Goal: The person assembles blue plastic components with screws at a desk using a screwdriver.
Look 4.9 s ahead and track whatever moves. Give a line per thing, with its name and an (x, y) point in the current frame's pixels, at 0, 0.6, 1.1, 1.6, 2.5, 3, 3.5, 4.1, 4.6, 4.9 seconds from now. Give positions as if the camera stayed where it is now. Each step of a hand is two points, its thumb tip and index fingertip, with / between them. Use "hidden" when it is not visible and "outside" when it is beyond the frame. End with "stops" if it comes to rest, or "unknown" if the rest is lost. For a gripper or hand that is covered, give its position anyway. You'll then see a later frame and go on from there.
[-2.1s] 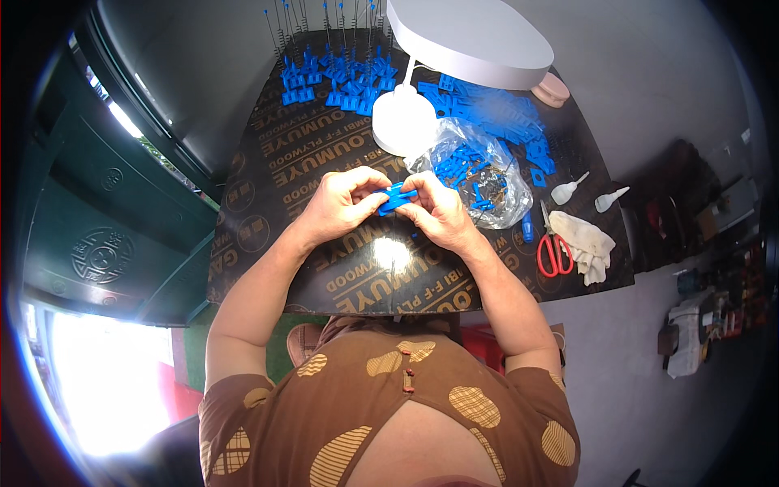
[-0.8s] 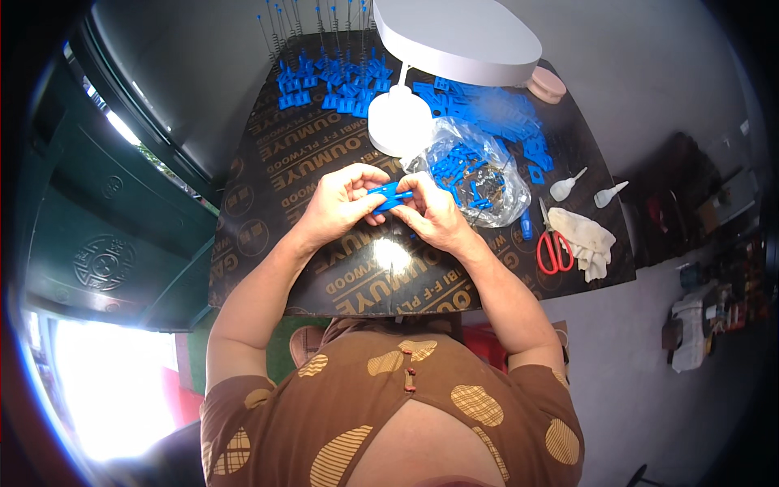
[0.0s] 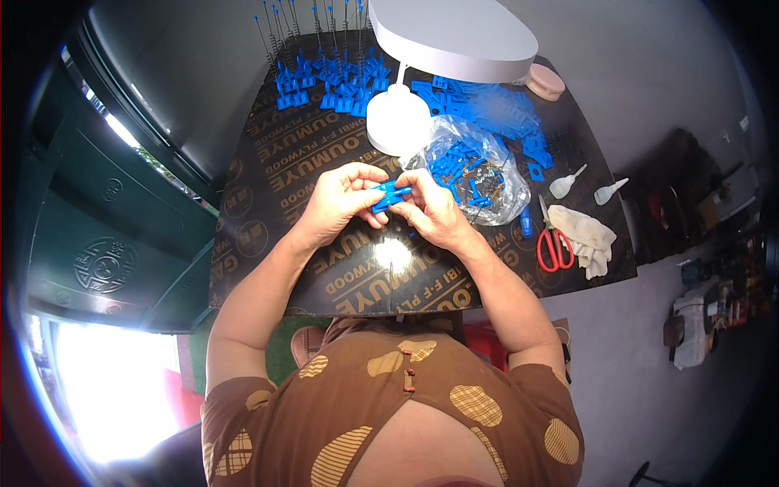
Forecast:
blue plastic clip assembly: (388, 195) (388, 195) (390, 192) (388, 191) (381, 184) (381, 181) (379, 177) stops
right hand: (394, 205)/(399, 186) (395, 204)/(399, 185) (397, 201)/(400, 184) (396, 201)/(399, 185) (394, 196)/(397, 169) (405, 185)/(410, 157) (460, 194)/(452, 188) (500, 180)/(499, 187) (548, 184)/(544, 188) (523, 207)/(534, 206)

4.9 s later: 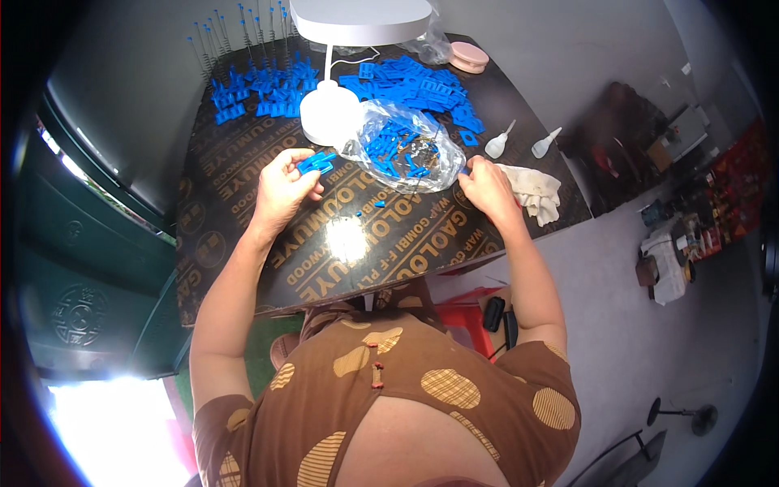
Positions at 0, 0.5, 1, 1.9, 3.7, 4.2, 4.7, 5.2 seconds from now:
blue plastic clip assembly: (316, 163) (315, 161) (307, 156) (300, 155) stops
blue-handled screwdriver: (465, 172) (474, 156) (404, 147) (349, 165) hidden (341, 176) stops
left hand: (316, 172)/(314, 156) (315, 170)/(313, 155) (308, 160)/(305, 148) (301, 159)/(296, 149) (300, 158)/(296, 149) (301, 159)/(297, 149) (296, 158)/(294, 149) (294, 156)/(290, 144)
right hand: (463, 172)/(474, 170) (475, 165)/(484, 169) (407, 155)/(407, 149) (370, 182)/(366, 167) unknown

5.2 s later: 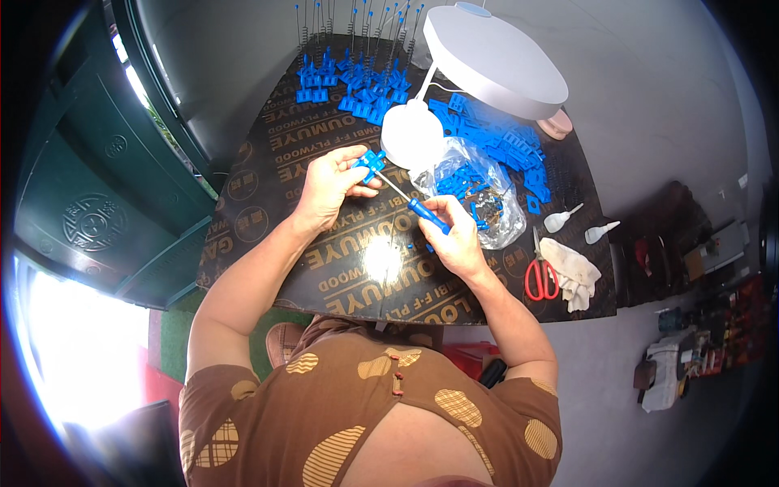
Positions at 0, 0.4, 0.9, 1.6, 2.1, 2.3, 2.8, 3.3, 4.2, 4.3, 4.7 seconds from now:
left hand: (367, 164)/(365, 150) (369, 165)/(370, 153) (368, 167)/(373, 159) (371, 169)/(375, 161) (369, 169)/(374, 166) stops

